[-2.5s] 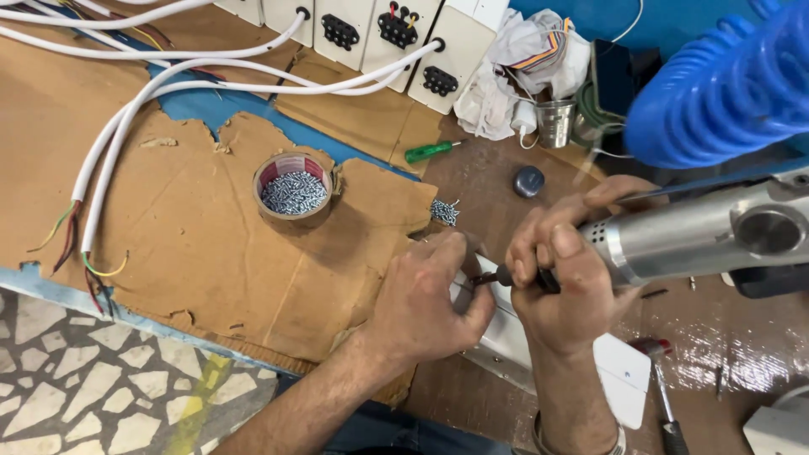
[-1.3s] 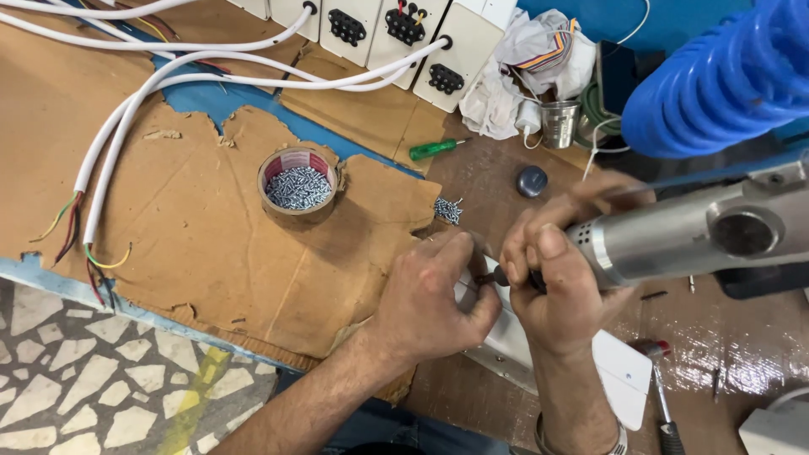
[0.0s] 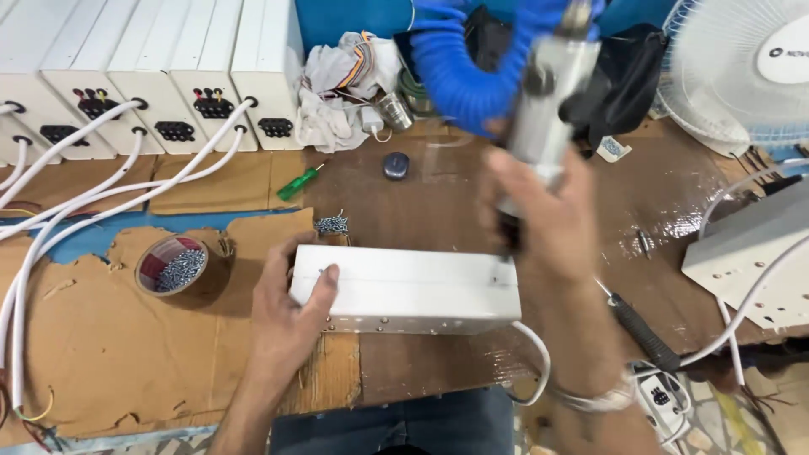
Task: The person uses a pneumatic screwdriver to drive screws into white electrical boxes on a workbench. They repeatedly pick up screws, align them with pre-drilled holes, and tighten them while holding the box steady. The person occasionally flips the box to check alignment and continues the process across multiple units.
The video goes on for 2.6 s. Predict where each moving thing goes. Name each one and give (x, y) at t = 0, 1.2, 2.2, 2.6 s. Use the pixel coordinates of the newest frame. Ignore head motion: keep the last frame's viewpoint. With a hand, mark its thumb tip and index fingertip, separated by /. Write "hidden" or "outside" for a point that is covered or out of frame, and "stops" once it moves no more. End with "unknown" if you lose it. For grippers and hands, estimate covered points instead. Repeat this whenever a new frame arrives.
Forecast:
silver pneumatic screwdriver: (537, 133) (542, 256) stops
white electrical box with cable: (404, 288) (427, 333) outside outside
left hand: (333, 270)/(308, 239) (358, 378)/(325, 297) (606, 441)/(577, 392) (434, 407)/(429, 368)
right hand: (492, 156)/(494, 132) (489, 383)/(506, 307) outside outside

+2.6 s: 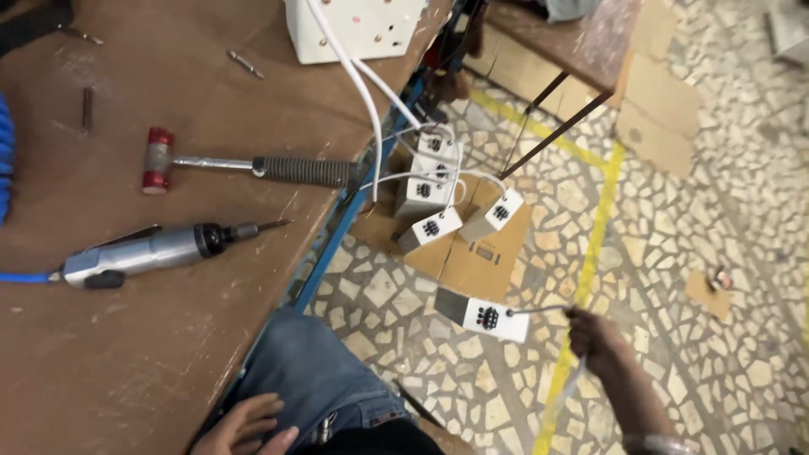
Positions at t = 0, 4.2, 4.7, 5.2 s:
right hand: (577, 300)/(569, 308) outside outside (296, 329)/(291, 331)

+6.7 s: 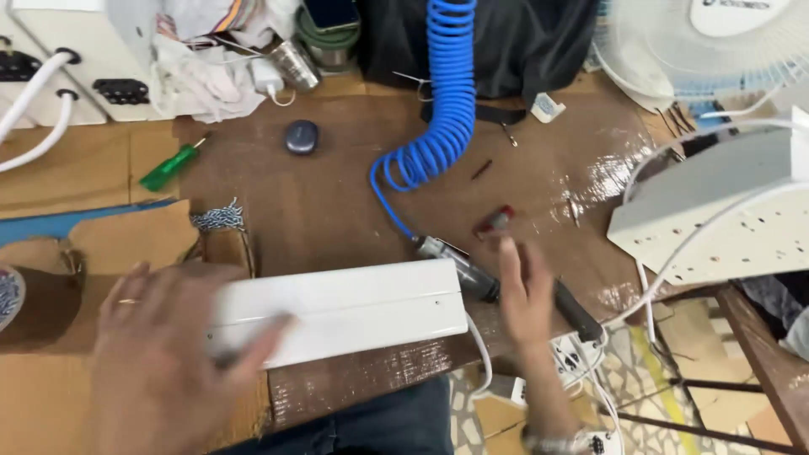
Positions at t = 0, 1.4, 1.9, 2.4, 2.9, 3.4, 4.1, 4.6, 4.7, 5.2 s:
silver pneumatic screwdriver: (463, 269) (463, 269) (463, 269) (515, 245) outside hidden hidden hidden hidden outside
white electrical box with cable: (339, 312) (385, 295) (369, 295) (369, 295) (369, 295) (369, 295) (369, 295) (369, 295) (369, 295) (365, 300)
red-headed mallet: (551, 281) (619, 294) (602, 288) (585, 283) (569, 277) stops
small metal screw: hidden hidden hidden hidden hidden hidden (246, 352) (238, 353) (232, 357) (229, 322)
left hand: (284, 322)/(242, 275) (432, 347)/(396, 257) (113, 312)/(82, 299) (56, 287)/(61, 280) (68, 286)/(80, 276) (79, 303)/(81, 289) (235, 372)/(243, 357) (240, 366)/(219, 326) (244, 364)/(195, 317) (253, 324)/(172, 275)
right hand: (530, 248)/(500, 245) (577, 312)/(563, 319) unknown

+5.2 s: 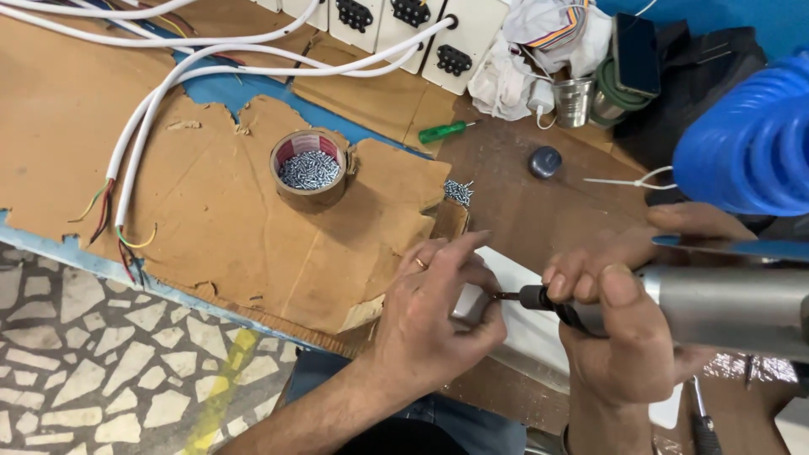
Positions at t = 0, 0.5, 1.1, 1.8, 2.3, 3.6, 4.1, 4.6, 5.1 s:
silver pneumatic screwdriver: (708, 308) (639, 268) (571, 276) (527, 295) (503, 303) hidden outside hidden hidden
left hand: (492, 306)/(482, 235) (487, 304)/(465, 248) (489, 303)/(462, 245) (487, 296)/(463, 240) (485, 298)/(463, 236) (488, 306)/(492, 281) (467, 165)/(474, 136) (301, 159)/(305, 159) (327, 145)/(343, 142)
right hand: (609, 270)/(662, 224) (576, 266)/(623, 202) (558, 279)/(616, 213) (479, 296)/(515, 242) (477, 306)/(504, 234) (753, 278)/(738, 238) (704, 311)/(685, 278) (706, 317)/(680, 290) (709, 305)/(698, 268)

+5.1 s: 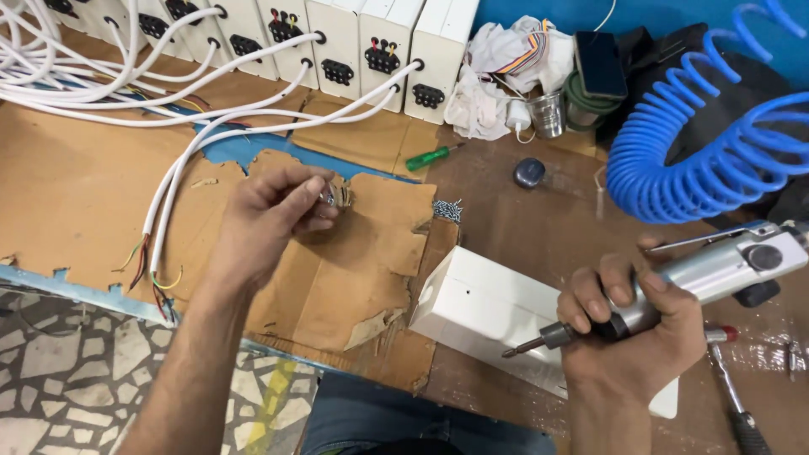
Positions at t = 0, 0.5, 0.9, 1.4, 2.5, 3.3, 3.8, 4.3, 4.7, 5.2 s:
silver pneumatic screwdriver: (683, 288) (675, 285) (691, 295) (696, 307) (562, 240) (535, 239) (529, 236) (528, 240) (534, 245) (575, 239)
white electrical box with cable: (537, 329) (537, 329) (537, 329) (537, 329) (517, 327) (524, 334) (520, 336) (520, 334) (524, 336) (537, 329)
small metal screw: hidden hidden (439, 329) (470, 326) (455, 291) (457, 295) (453, 296) (452, 295) (453, 295) (458, 291)
left hand: (312, 184)/(327, 180) (347, 302)/(365, 286) (425, 335)/(448, 318) (451, 331)/(471, 328) (451, 297)/(430, 238) (453, 299)/(425, 244) (449, 298)/(421, 245) (446, 298)/(420, 245) (448, 298)/(422, 246) (444, 310)/(424, 245)
right hand: (658, 280)/(648, 249) (648, 272)/(649, 237) (684, 284)/(683, 242) (657, 302)/(677, 253) (480, 249)/(512, 201) (457, 271)/(482, 223) (464, 269)/(481, 212) (461, 270)/(476, 218) (462, 271)/(486, 216) (499, 253)/(521, 196)

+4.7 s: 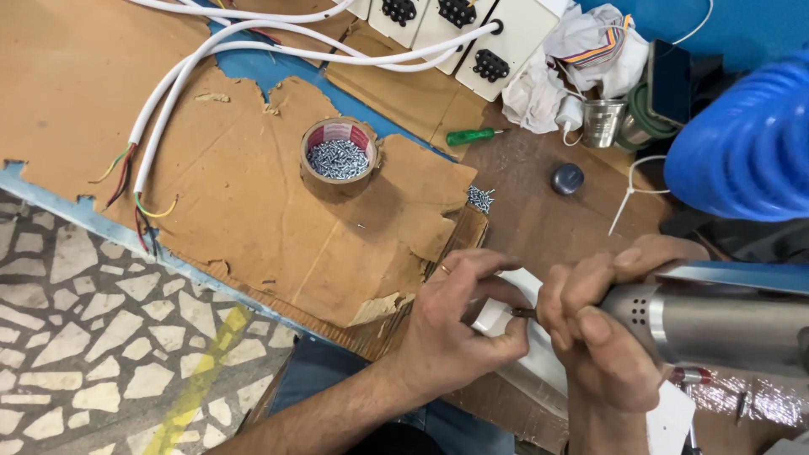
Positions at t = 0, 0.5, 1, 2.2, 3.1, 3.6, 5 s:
silver pneumatic screwdriver: (708, 322) (753, 324) outside outside outside outside outside
small metal screw: (513, 312) (524, 313) (534, 314) stops
left hand: (517, 319)/(509, 259) (523, 339)/(516, 260) (348, 162)/(351, 165) outside outside/(730, 435) outside/(766, 417) outside/(729, 406)
right hand: (593, 319)/(634, 262) (645, 311)/(682, 249) outside outside outside outside outside

